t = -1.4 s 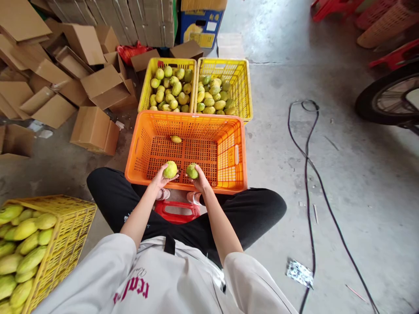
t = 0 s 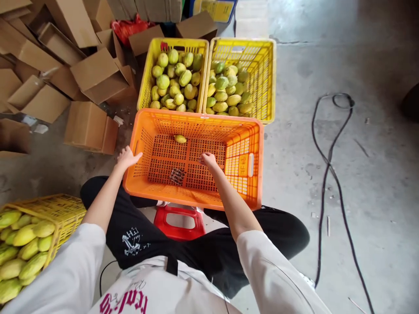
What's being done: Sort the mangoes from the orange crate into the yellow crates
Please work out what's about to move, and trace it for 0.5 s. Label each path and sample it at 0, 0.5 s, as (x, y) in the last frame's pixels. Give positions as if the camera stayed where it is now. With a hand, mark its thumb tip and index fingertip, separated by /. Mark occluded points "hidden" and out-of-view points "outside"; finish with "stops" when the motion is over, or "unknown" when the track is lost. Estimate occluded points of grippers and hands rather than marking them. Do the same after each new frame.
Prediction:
left hand: (142, 153)/(131, 147) (138, 154)/(135, 154)
right hand: (201, 156)/(199, 154) (181, 149)/(184, 143)

